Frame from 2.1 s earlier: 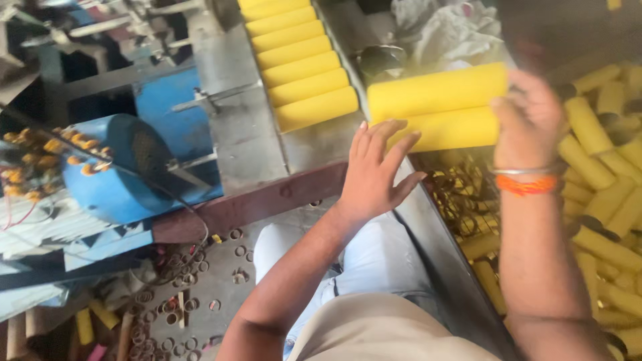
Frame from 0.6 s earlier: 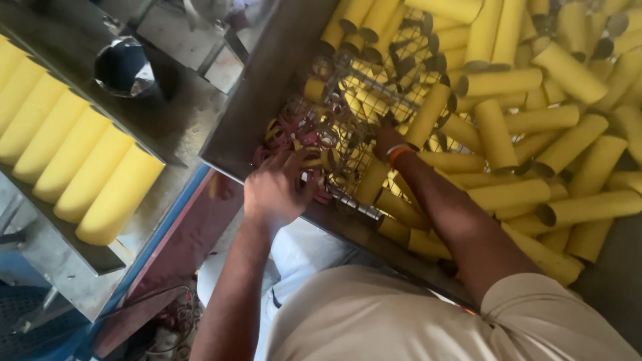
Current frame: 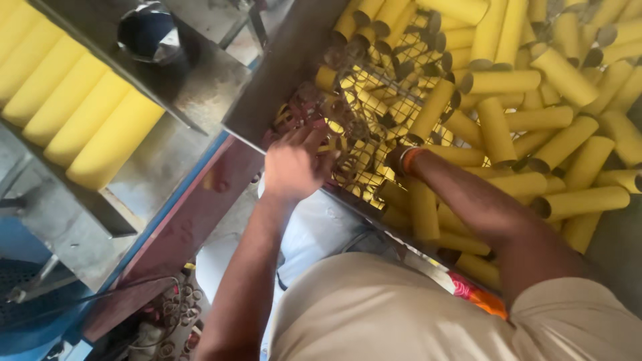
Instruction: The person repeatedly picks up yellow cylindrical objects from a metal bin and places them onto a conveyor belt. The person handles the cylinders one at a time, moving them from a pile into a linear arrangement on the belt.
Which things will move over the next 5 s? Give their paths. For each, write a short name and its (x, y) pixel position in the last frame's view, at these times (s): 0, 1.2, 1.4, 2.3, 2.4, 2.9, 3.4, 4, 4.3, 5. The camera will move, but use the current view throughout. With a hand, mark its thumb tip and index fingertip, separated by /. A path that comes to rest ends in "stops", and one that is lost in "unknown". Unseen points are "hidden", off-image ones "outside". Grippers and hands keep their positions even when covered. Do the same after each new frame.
pair of yellow tubes: hidden (181, 126) (173, 146) (101, 138) stops
pair of yellow tubes: hidden hidden hidden hidden hidden hidden (406, 176) (159, 149) (165, 153) (100, 137)
left hand: (336, 155)/(326, 130) (217, 181)/(115, 154) (205, 178)/(132, 126) (338, 156)/(329, 133) (338, 154)/(329, 132) (337, 155)/(326, 122) (339, 164)/(326, 138) (186, 192)/(71, 151) (194, 185)/(133, 139) (354, 163)/(331, 110)
right hand: (399, 172)/(396, 167) (207, 83)/(190, 58) (176, 109)/(168, 102) (412, 143)/(432, 117) (408, 140)/(431, 118) (397, 189)/(388, 180) (428, 145)/(408, 146) (217, 93)/(169, 89) (186, 110)/(161, 113) (415, 128)/(425, 100)

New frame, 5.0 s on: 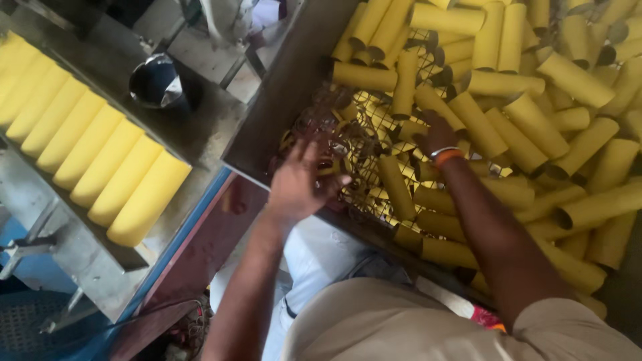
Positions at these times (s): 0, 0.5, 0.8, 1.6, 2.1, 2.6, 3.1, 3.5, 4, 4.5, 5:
pair of yellow tubes: hidden (428, 81) (408, 65) (353, 98) (191, 141) (167, 187) (109, 185) stops
pair of yellow tubes: hidden hidden hidden hidden hidden hidden (433, 124) (436, 129) (400, 114) (239, 147) (167, 191)
left hand: (348, 180)/(323, 130) (347, 172)/(335, 163) (347, 174)/(333, 167) (297, 197)/(287, 181) (170, 223)/(62, 188) (197, 213)/(136, 173) (334, 202)/(314, 157) (342, 199)/(331, 172) (340, 201)/(331, 171) (220, 236)/(208, 225) (196, 225)/(126, 182)
right hand: (412, 136)/(420, 108) (441, 97)/(443, 98) (415, 87)/(412, 86) (419, 75)/(429, 38) (224, 84)/(196, 64) (194, 150)/(182, 149) (446, 141)/(459, 128) (462, 142)/(461, 145) (443, 119)/(439, 112) (284, 110)/(277, 72) (186, 150)/(172, 154)

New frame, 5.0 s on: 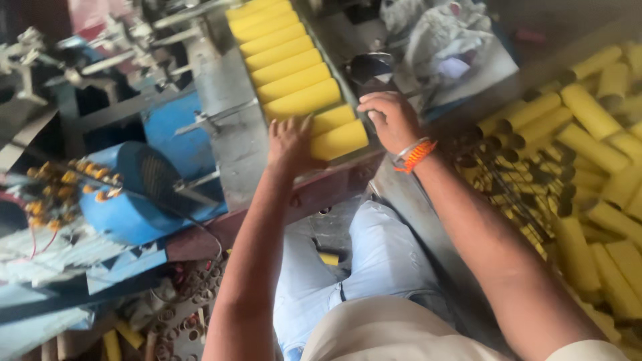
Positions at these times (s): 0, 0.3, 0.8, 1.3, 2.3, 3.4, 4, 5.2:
pair of yellow tubes: (327, 133) (328, 131) (313, 105) (313, 105) (313, 105) (313, 105) (313, 105) hidden
pair of yellow tubes: hidden hidden hidden hidden (424, 132) (306, 135) (295, 104) (295, 104)
left hand: (328, 170)/(309, 110) (344, 169)/(327, 109) (464, 210)/(468, 178) (464, 206)/(466, 178) (357, 206)/(350, 188) (363, 163)/(352, 119) (467, 222)/(467, 199) (398, 168)/(382, 138)
right hand: (372, 112)/(365, 108) (499, 177)/(499, 171) (494, 261)/(485, 242) (454, 247)/(453, 233) (477, 124)/(483, 94) (537, 259)/(539, 253) (476, 261)/(471, 245) (561, 137)/(564, 125)

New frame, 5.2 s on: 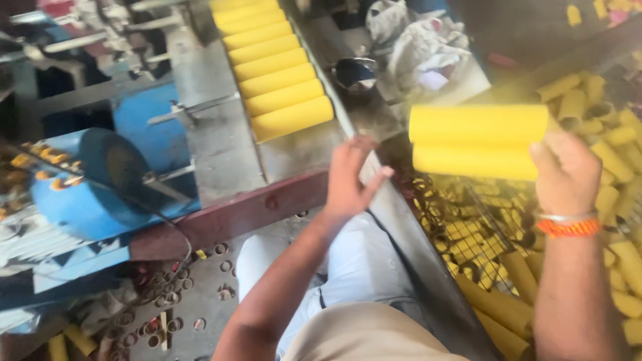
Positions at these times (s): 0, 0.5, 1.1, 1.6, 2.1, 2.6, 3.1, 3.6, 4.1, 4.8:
pair of yellow tubes: (478, 141) (306, 128) (293, 109) (293, 109) (293, 109) (293, 109) (293, 109) (293, 109) hidden hidden
pair of yellow tubes: hidden hidden hidden hidden hidden (447, 134) (329, 123) (316, 135) (285, 106) (285, 106)
yellow tube: hidden hidden hidden hidden hidden hidden hidden hidden (432, 245) (458, 171)
left hand: (386, 172)/(372, 143) (306, 163)/(285, 108) (424, 213)/(425, 177) (443, 212)/(445, 194) (407, 216)/(409, 186) (316, 181)/(303, 155) (325, 164)/(286, 100) (306, 166)/(295, 114) (433, 206)/(436, 178) (435, 200)/(445, 145)
right hand: (532, 151)/(534, 140) (329, 115)/(331, 104) (474, 282)/(475, 273) (439, 305)/(436, 297) (470, 247)/(467, 239) (504, 122)/(516, 104) (358, 101)/(359, 87) (489, 185)/(489, 178) (443, 276)/(457, 280) (466, 203)/(478, 164)

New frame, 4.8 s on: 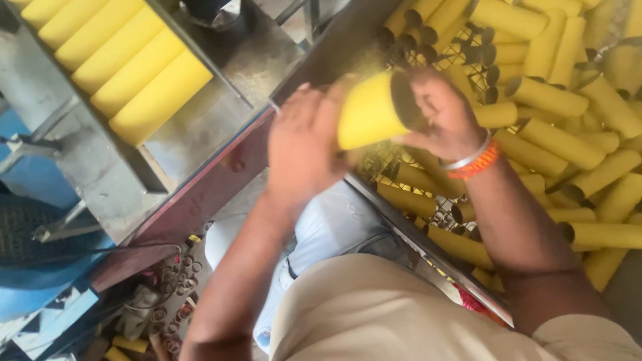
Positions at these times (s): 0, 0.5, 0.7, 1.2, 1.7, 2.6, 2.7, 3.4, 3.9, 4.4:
yellow tube: (371, 110) (210, 152) (203, 148) (162, 101) (162, 101) (162, 101) (162, 101) (162, 101) (162, 101) hidden
yellow tube: hidden hidden hidden (360, 164) (199, 149) (159, 100) stops
yellow tube: hidden hidden hidden hidden hidden (219, 146) (216, 139) (168, 107) stops
pair of yellow tubes: hidden hidden hidden hidden hidden hidden hidden hidden (481, 117) (425, 91)
left hand: (360, 152)/(343, 84) (232, 158)/(208, 124) (225, 157)/(194, 118) (364, 200)/(342, 125) (224, 156)/(199, 110) (227, 159)/(202, 123) (233, 165)/(199, 121) (378, 158)/(370, 118) (379, 162)/(372, 140) (364, 165)/(356, 133)
right hand: (400, 139)/(401, 83) (425, 174)/(417, 157) (432, 183)/(429, 149) (397, 178)/(389, 137) (418, 205)/(420, 175) (393, 156)/(399, 142) (411, 171)/(418, 162) (421, 155)/(429, 131) (502, 152)/(501, 142) (486, 80)/(472, 70)

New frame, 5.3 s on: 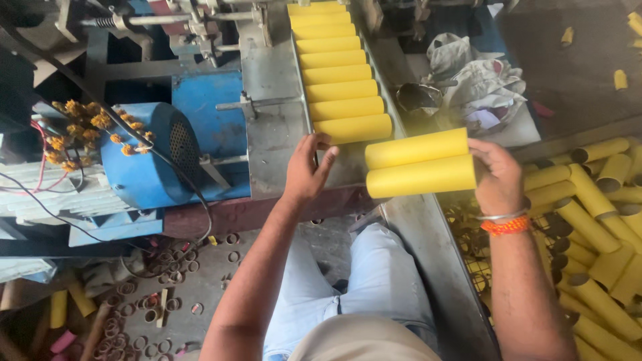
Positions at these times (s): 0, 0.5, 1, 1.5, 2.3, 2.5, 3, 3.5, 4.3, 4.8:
pair of yellow tubes: (419, 163) (371, 158) (351, 127) (351, 127) (351, 127) (351, 127) (351, 127) (351, 127) (351, 127) hidden
pair of yellow tubes: hidden hidden hidden (561, 296) (545, 238) (554, 202) (415, 160) (377, 152) (469, 155) (469, 155)
yellow tube: hidden hidden hidden hidden hidden hidden hidden hidden (598, 318) (574, 306)
left hand: (336, 151)/(327, 142) (360, 185)/(357, 138) (480, 257)/(493, 220) (480, 264)/(485, 240) (492, 258)/(493, 236) (462, 240)/(463, 214) (346, 177)/(329, 145) (350, 178)/(343, 136) (480, 261)/(488, 247) (470, 260)/(469, 247)
right hand: (466, 157)/(466, 142) (439, 166)/(435, 157) (503, 305)/(521, 297) (496, 300)/(507, 294) (578, 261)/(585, 253) (607, 223)/(622, 206) (464, 148)/(467, 133) (433, 168)/(432, 165) (568, 290)/(595, 307) (564, 307)/(570, 312)

